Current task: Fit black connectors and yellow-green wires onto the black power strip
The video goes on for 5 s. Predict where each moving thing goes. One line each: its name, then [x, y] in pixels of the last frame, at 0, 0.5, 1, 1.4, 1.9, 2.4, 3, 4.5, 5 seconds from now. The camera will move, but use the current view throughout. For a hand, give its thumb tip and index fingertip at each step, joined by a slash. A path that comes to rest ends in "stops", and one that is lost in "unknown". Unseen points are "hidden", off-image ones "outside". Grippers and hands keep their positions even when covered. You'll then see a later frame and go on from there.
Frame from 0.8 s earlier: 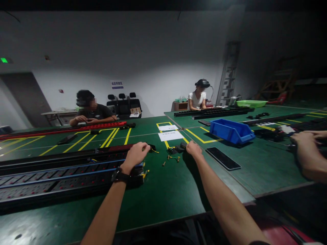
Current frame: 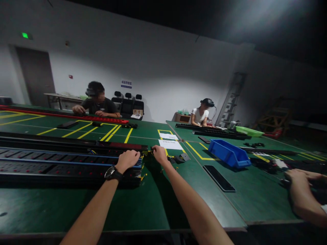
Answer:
small black connector: [151, 150] [155, 153] [159, 150] stops
short yellow-green wire: hidden [147, 154] [147, 155] [148, 157] [162, 158] [170, 158] [163, 158] [153, 159] [157, 156]
left hand: [139, 152]/[137, 158] [139, 153]/[136, 159] [139, 153]/[136, 159] [139, 153]/[136, 159] [138, 154]/[136, 160] [139, 153]/[136, 159] [139, 154]/[135, 160] [154, 159]/[155, 160] [152, 158]/[153, 158]
right hand: [155, 150]/[152, 149] [160, 152]/[157, 153] [151, 156]/[151, 159] [152, 156]/[152, 159] [165, 158]/[166, 161] [172, 157]/[172, 160] [166, 157]/[166, 160] [154, 157]/[154, 160] [157, 156]/[157, 158]

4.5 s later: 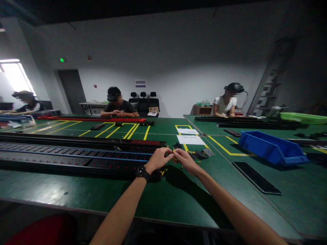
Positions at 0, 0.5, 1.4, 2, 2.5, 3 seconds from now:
short yellow-green wire: [172, 154] [176, 151] [173, 155] [192, 151] [216, 153] hidden
left hand: [174, 154]/[174, 155] [171, 153]/[172, 153] [171, 152]/[171, 153] [166, 150]/[165, 152] [163, 151]/[162, 152] [164, 152]/[163, 153]
right hand: [173, 152]/[173, 155] [177, 151]/[177, 153] [173, 156]/[173, 159] [192, 147]/[192, 151] [214, 153]/[216, 155] unknown

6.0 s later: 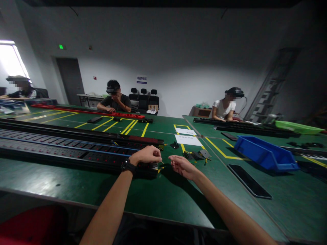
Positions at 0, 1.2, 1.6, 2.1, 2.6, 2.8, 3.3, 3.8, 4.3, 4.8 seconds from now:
short yellow-green wire: [166, 162] [160, 166] stops
left hand: [162, 161]/[160, 162] [157, 162]/[157, 163] [155, 163]/[156, 164] [155, 163]/[156, 164] [155, 163]/[157, 163] [156, 163]/[158, 164] [158, 166]/[161, 167] [154, 163]/[157, 163] [155, 165]/[157, 165] [160, 168]/[162, 168]
right hand: [169, 158]/[170, 158] [162, 169]/[163, 169] stops

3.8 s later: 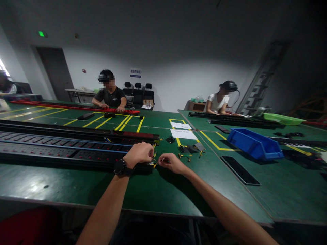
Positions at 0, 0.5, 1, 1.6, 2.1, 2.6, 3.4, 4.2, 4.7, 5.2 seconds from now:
black connector block: [183, 148] [183, 148] [183, 148] [183, 148] [183, 148] [181, 150] [172, 156] [158, 165] stops
left hand: [149, 158]/[152, 158] [150, 160]/[152, 160] [155, 163]/[157, 163] [159, 158]/[156, 159] [158, 162]/[156, 161] [157, 163]/[156, 163] [157, 162]/[156, 163] [157, 159]/[155, 162] [157, 156]/[155, 161] [156, 152]/[153, 156]
right hand: [158, 164]/[159, 165] [158, 164]/[159, 164] [157, 164]/[159, 164] [159, 162]/[160, 162] [184, 142]/[184, 144] [180, 149]/[178, 150] [171, 158]/[170, 151] [159, 166]/[160, 164] stops

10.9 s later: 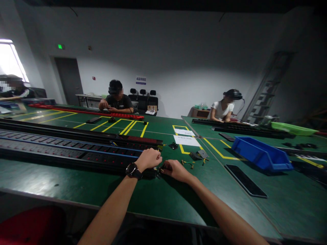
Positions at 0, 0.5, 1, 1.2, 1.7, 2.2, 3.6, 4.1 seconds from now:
left hand: [160, 158]/[157, 161] [160, 158]/[156, 161] [160, 158]/[157, 161] [159, 157]/[157, 161] [160, 158]/[156, 161] [160, 157]/[156, 161] [162, 154]/[163, 155] [164, 158]/[165, 159]
right hand: [162, 171]/[166, 171] [162, 171]/[166, 171] [162, 171]/[166, 172] [163, 171]/[166, 172] [162, 171]/[166, 171] [183, 154]/[180, 153] [170, 158]/[167, 156] [169, 156]/[167, 153]

